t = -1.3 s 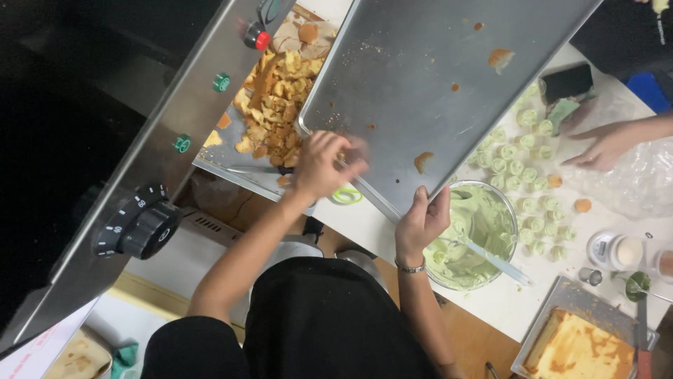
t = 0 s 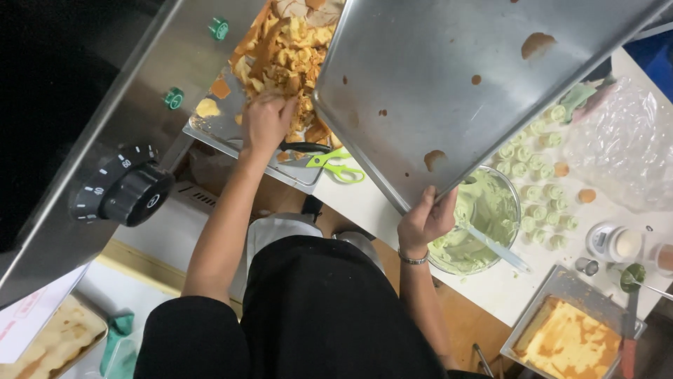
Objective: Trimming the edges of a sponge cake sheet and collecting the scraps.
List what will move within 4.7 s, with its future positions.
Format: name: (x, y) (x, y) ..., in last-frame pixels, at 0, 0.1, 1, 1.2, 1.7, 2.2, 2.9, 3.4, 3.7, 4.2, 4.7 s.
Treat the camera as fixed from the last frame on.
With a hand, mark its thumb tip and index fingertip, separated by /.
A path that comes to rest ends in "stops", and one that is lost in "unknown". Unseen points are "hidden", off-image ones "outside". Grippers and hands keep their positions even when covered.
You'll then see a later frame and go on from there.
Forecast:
empty metal baking tray with crumbs: (463, 63) (463, 62) (459, 64) (468, 70) (465, 102) (548, 245) outside (529, 368) (515, 328) (505, 267) (491, 233)
steel bowl of green cream with spatula: (467, 220) (467, 220) (467, 220) (467, 220) (467, 220) (464, 209) (460, 193) (420, 168) (410, 164) (414, 172) (407, 175)
left hand: (289, 99)/(289, 99) (292, 98)/(293, 95) (328, 119)/(332, 93) (324, 107)/(315, 86) (253, 81)/(246, 95) (319, 126)/(316, 123) (427, 185)/(435, 199) (377, 195)/(396, 191) (364, 199)/(389, 198) (370, 215)/(394, 212) (368, 222)/(387, 212)
right hand: (433, 189)/(448, 173) (432, 189)/(448, 173) (424, 193)/(437, 178) (429, 201)/(446, 185) (474, 248)/(483, 232) (524, 377)/(532, 364) outside outside (457, 378)/(456, 371) (425, 293)/(422, 287) (413, 283)/(404, 285)

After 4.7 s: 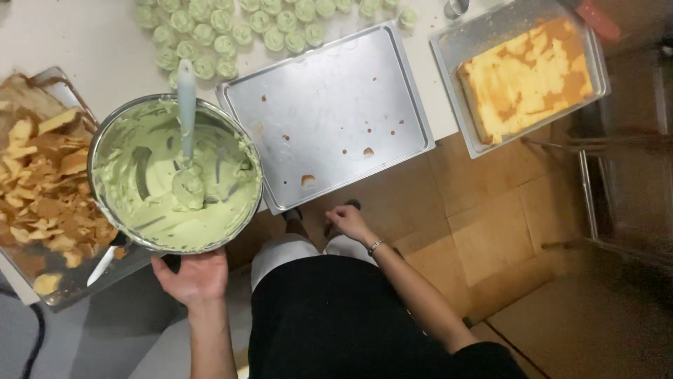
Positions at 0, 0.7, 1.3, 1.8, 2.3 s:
empty metal baking tray with crumbs: (326, 116) (326, 116) (313, 134) (331, 134) (335, 116)
steel bowl of green cream with spatula: (176, 174) (9, 188) (176, 165) (173, 161) (178, 146)
left hand: (152, 256)/(178, 222) (68, 281)/(74, 246) (174, 241)/(185, 214) (183, 233)/(191, 202) (296, 253)/(297, 252)
right hand: (329, 212)/(329, 219) (372, 209)/(366, 205) (386, 167)/(378, 173) (414, 157)/(410, 174) (421, 25)/(422, 19)

